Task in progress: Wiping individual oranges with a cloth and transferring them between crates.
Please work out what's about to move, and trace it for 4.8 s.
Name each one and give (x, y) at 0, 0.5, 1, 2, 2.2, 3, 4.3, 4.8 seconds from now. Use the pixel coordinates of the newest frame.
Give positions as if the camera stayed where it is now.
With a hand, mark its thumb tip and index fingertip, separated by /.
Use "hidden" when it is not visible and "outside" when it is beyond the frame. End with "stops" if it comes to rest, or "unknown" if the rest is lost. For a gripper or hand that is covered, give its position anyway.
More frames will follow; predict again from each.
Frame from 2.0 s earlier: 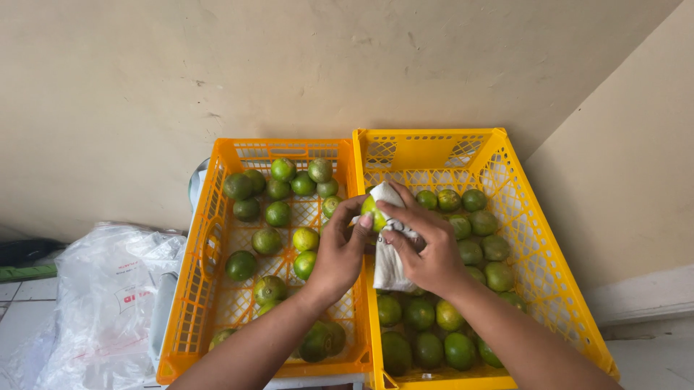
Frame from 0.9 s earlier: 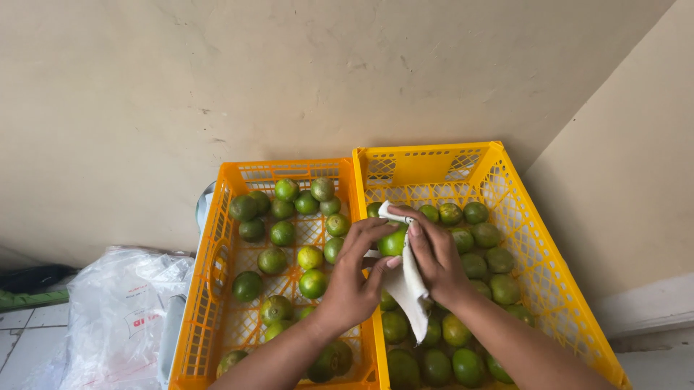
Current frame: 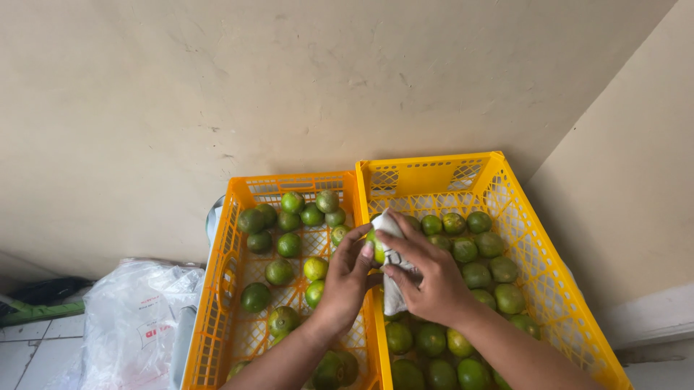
white cloth with black print: (395, 260) (397, 265) (403, 272) (400, 274) (398, 274) (389, 273) (403, 282) (397, 279)
left hand: (371, 249)/(373, 228) (378, 254)/(377, 227) (394, 269)/(393, 237) (380, 261)/(374, 227) (385, 262)/(383, 227) (371, 249)/(382, 241) (386, 261)/(392, 241) (379, 254)/(387, 234)
right hand: (390, 273)/(379, 234) (389, 264)/(382, 228) (411, 241)/(394, 217) (396, 257)/(386, 232) (403, 256)/(394, 230) (386, 272)/(375, 248) (414, 251)/(399, 224) (404, 259)/(393, 230)

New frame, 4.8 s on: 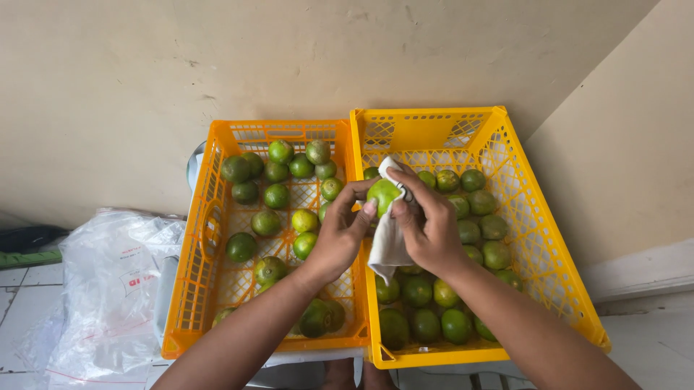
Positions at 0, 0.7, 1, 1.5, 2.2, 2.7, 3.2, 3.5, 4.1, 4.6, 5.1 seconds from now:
green orange: (384, 198) (374, 202) (379, 202) (377, 196) (376, 208) (378, 208) (380, 213) stops
left hand: (370, 200)/(379, 181) (364, 194)/(373, 187) (372, 205)/(374, 184) (355, 194)/(370, 179) (353, 195)/(376, 184) (374, 204)/(380, 191) (371, 201)/(377, 194) (369, 200)/(375, 192) stops
right hand: (397, 204)/(386, 174) (374, 216)/(365, 187) (386, 205)/(372, 173) (401, 198)/(382, 166) (377, 217)/(368, 182) (387, 208)/(376, 189) (394, 200)/(380, 192) (391, 206)/(377, 198) (383, 213)/(378, 193) (388, 209)/(377, 198) (389, 203)/(377, 194)

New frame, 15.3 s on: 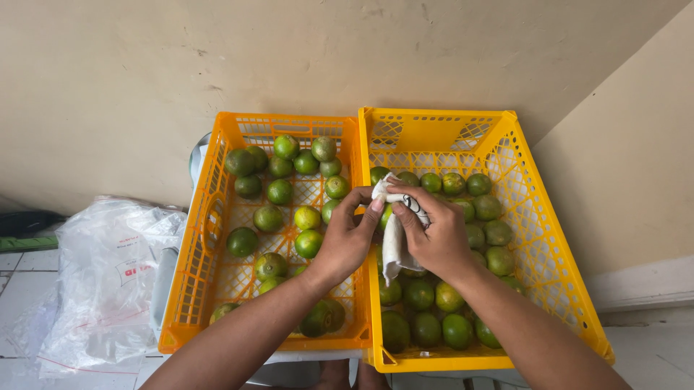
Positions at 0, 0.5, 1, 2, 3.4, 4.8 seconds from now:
right hand: (397, 202)/(387, 190) (392, 209)/(391, 191) (396, 205)/(393, 192) (401, 202)/(393, 194) (399, 203)/(390, 192) (384, 210)/(385, 187)

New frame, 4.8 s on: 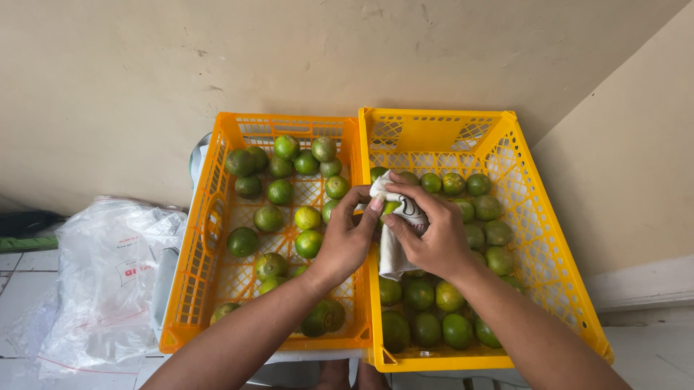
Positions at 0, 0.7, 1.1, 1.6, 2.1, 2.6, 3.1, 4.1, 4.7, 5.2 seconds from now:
right hand: (384, 210)/(386, 187) (408, 192)/(397, 182) (396, 204)/(394, 182) (395, 205)/(394, 183) (387, 209)/(390, 182) (401, 201)/(395, 186) (406, 199)/(397, 186) (391, 207)/(390, 185) (406, 199)/(395, 186) (394, 205)/(392, 184)

